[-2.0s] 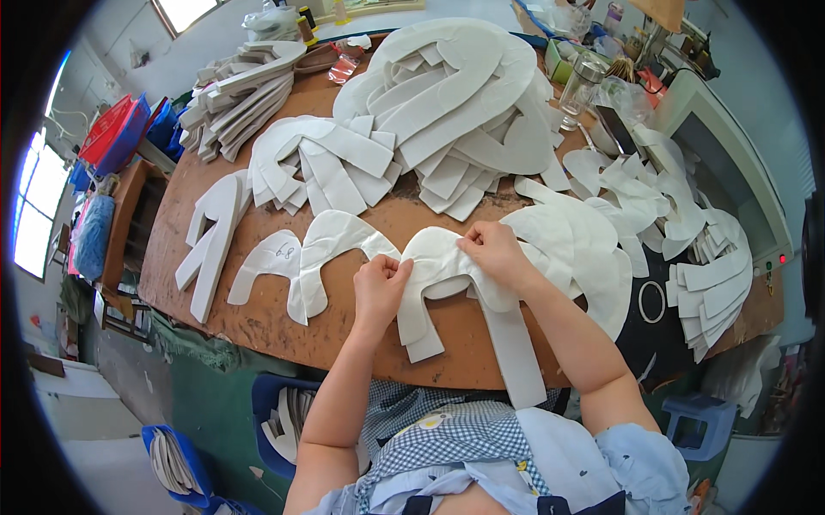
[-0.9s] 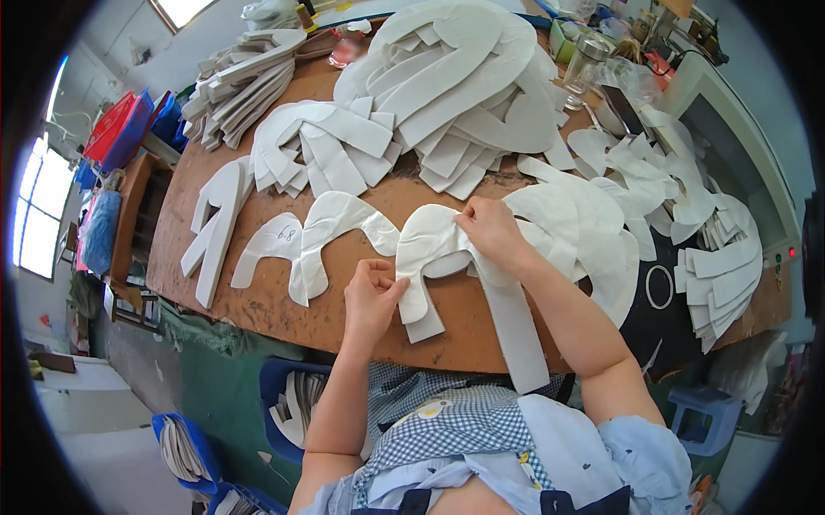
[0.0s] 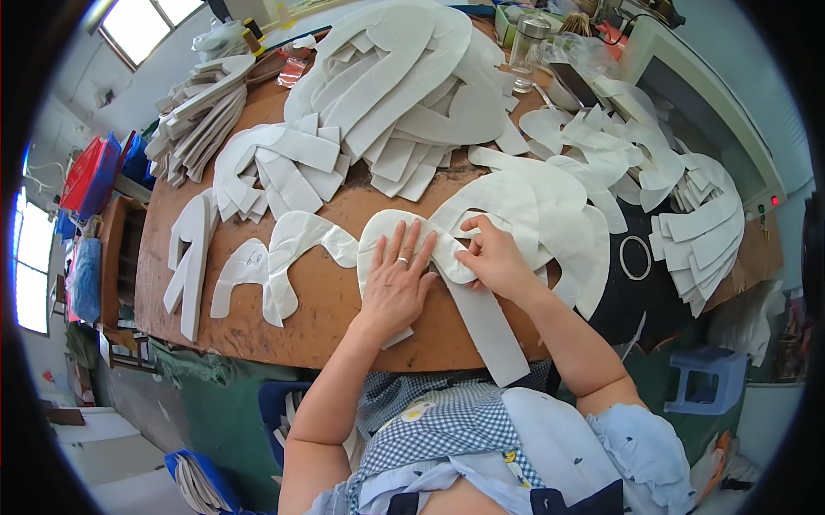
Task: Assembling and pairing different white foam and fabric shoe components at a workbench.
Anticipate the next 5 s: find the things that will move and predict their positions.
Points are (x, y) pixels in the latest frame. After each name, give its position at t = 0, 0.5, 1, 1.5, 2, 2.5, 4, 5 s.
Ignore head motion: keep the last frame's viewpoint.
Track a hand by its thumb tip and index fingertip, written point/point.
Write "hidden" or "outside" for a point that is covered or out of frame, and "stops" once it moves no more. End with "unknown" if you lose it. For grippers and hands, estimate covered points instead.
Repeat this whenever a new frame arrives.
white J-shaped foam piece: (470, 295) (470, 295) (437, 255) (460, 291) (471, 315) (457, 308) (450, 281) (411, 256)
glossy white arched backing paper: (432, 237) (424, 235) (410, 234) (411, 234) (399, 239) (391, 241) (318, 250) (266, 289)
left hand: (430, 275)/(433, 234) (429, 275)/(429, 235) (404, 242)/(385, 206) (395, 239)/(376, 210) (451, 295)/(450, 271) (430, 287)/(428, 274) (236, 260)/(245, 245) (366, 280)/(343, 251)
right hand: (458, 254)/(465, 233) (459, 261)/(464, 235) (424, 309)/(436, 249) (472, 295)/(488, 283) (467, 292)/(473, 268) (459, 291)/(464, 263) (483, 292)/(479, 268) (470, 288)/(468, 274)

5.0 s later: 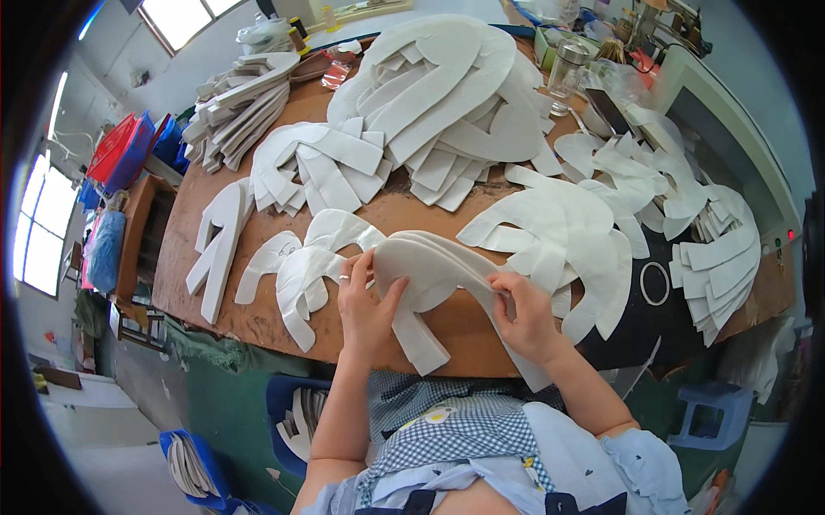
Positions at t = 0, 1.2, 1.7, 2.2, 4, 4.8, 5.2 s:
white J-shaped foam piece: (445, 261) (331, 258) (376, 230) (359, 219) (430, 261) (441, 302) (448, 306)
translucent arched adhesive sheet: (419, 270) (309, 272) (327, 245) (346, 216) (396, 232) (418, 245) (417, 243)
white J-shaped foam piece: (447, 247) (335, 365) stops
white J-shaped foam piece: (451, 241) (494, 422) stops
left hand: (398, 281)/(378, 250) (258, 252)/(260, 233) (323, 220)/(322, 202) (383, 245)/(385, 238) (427, 268)/(424, 256) (413, 273)/(413, 265) (425, 281)/(421, 265)
right hand: (498, 299)/(498, 284) (552, 197)/(539, 197) (429, 276)/(397, 210) (427, 274)/(401, 227) (447, 272)/(441, 267) (442, 282)/(439, 274) (442, 275)/(442, 269)

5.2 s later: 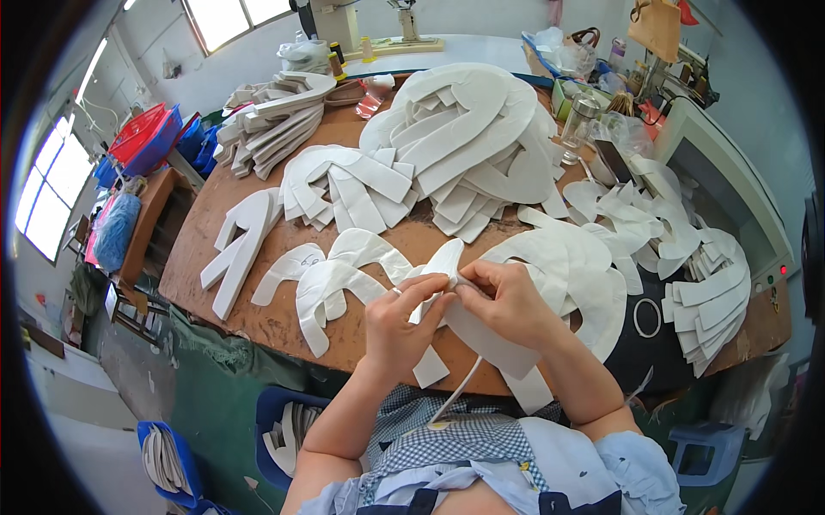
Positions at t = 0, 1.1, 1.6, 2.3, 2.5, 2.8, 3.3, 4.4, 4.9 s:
white J-shaped foam piece: (464, 319) (448, 206) (365, 149) (362, 165) stops
translucent arched adhesive sheet: (442, 263) (231, 280) (187, 342) (460, 223) (487, 202) (486, 239) (455, 303) (448, 284) (444, 285)
white J-shaped foam piece: (429, 368) (429, 368) (429, 368) (468, 298) (492, 306) (504, 314) stops
left hand: (445, 297)/(444, 282) (193, 342)/(199, 336) (174, 357)/(179, 350) (472, 337)/(466, 299) (505, 335)/(481, 280) (498, 323)/(471, 286) (433, 314)/(436, 320) (426, 290)/(417, 303) (422, 331)/(407, 317)
right hand: (462, 292)/(461, 289) (491, 232)/(475, 218) (374, 141)/(374, 136) (492, 224)/(481, 209) (516, 208)/(510, 198) (510, 248)/(505, 233) (468, 287)/(472, 292) (455, 268)/(465, 269) (454, 274)/(466, 269)

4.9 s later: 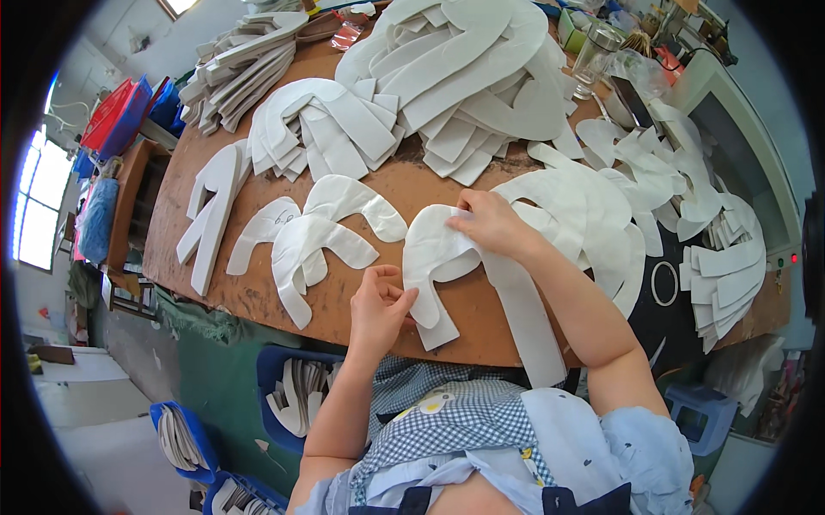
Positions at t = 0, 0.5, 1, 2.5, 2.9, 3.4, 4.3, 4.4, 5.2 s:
translucent arched adhesive sheet: (438, 236) (439, 236) (476, 236) (450, 235) (448, 232) hidden hidden hidden hidden
white J-shaped foam piece: (507, 277) (507, 277) (507, 277) (514, 292) (502, 265) (363, 186) (332, 100) stops
white J-shaped foam piece: hidden hidden hidden hidden hidden (525, 254) (490, 253) stops
translucent arched adhesive sheet: hidden hidden hidden hidden hidden hidden (561, 242) (553, 241) (452, 267)
glossy white arched backing paper: hidden hidden hidden hidden hidden hidden (561, 242) (553, 241) (452, 267)
left hand: (415, 291)/(397, 275) (411, 300)/(391, 269) (474, 282)/(469, 231) (427, 282)/(391, 247) (424, 283)/(405, 253) (285, 223)/(291, 216) (378, 190)/(370, 155) (429, 274)/(423, 230) (449, 278)/(429, 236)
right hand: (450, 222)/(464, 215) (448, 221)/(461, 214) (504, 251)/(511, 229) (502, 317)/(530, 278) (512, 308)/(526, 282) (517, 307)/(513, 291) (569, 226)/(587, 222) (562, 222)/(578, 215) (507, 277)/(505, 271)

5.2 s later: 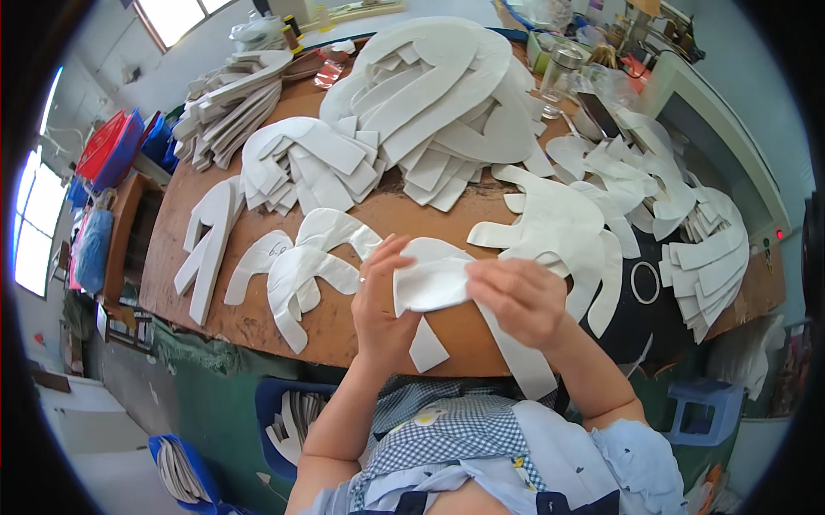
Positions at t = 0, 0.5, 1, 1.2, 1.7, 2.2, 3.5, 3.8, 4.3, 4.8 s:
translucent arched adhesive sheet: (433, 283) (426, 276) (424, 273) (426, 274) (432, 274) (423, 272) (426, 275) (416, 273) (326, 294) (433, 297)
glossy white arched backing paper: (433, 283) (431, 275) (428, 273) (430, 274) (437, 274) (429, 272) (429, 275) (438, 271) (528, 256) (584, 250)
left hand: (432, 295)/(411, 258) (417, 296)/(427, 291) (423, 297)/(426, 291) (426, 301)/(428, 294) (430, 294)/(436, 289) (419, 296)/(420, 293) (423, 294)/(425, 295) (422, 286)/(429, 283) (317, 289)/(326, 287) (427, 302)/(426, 295)
right hand: (484, 288)/(480, 281) (452, 316)/(443, 294) (444, 305)/(441, 291) (441, 304)/(440, 294) (450, 296)/(451, 289) (435, 299)/(436, 291) (444, 294)/(443, 289) (452, 288)/(452, 283) (521, 256)/(525, 256) (446, 305)/(442, 293)

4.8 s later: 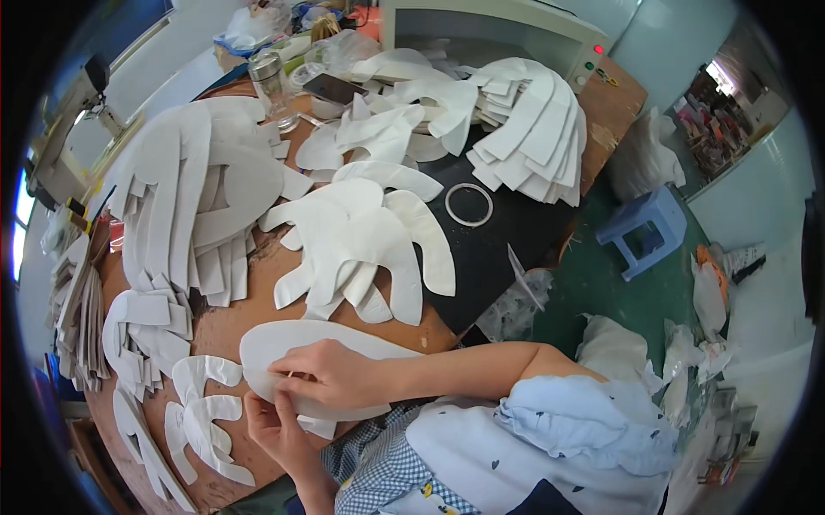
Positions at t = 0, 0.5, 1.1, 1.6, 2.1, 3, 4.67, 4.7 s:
translucent arched adhesive sheet: (277, 384) (273, 349) (272, 409) (272, 370) (279, 350) (273, 348) (301, 332) (300, 332)
left hand: (278, 390)/(275, 383) (265, 395)/(269, 398) (276, 399)/(273, 415) (269, 401)/(276, 400) (274, 382)/(285, 385) (275, 381)/(274, 390) (325, 364)/(291, 332) (325, 364)/(291, 331)
right hand: (285, 387)/(281, 376) (352, 276)/(348, 277) (314, 411)/(271, 368) (304, 367)/(283, 361) (277, 328)/(287, 322) (269, 329)/(280, 317) (328, 325)/(324, 304) (329, 326)/(325, 304)

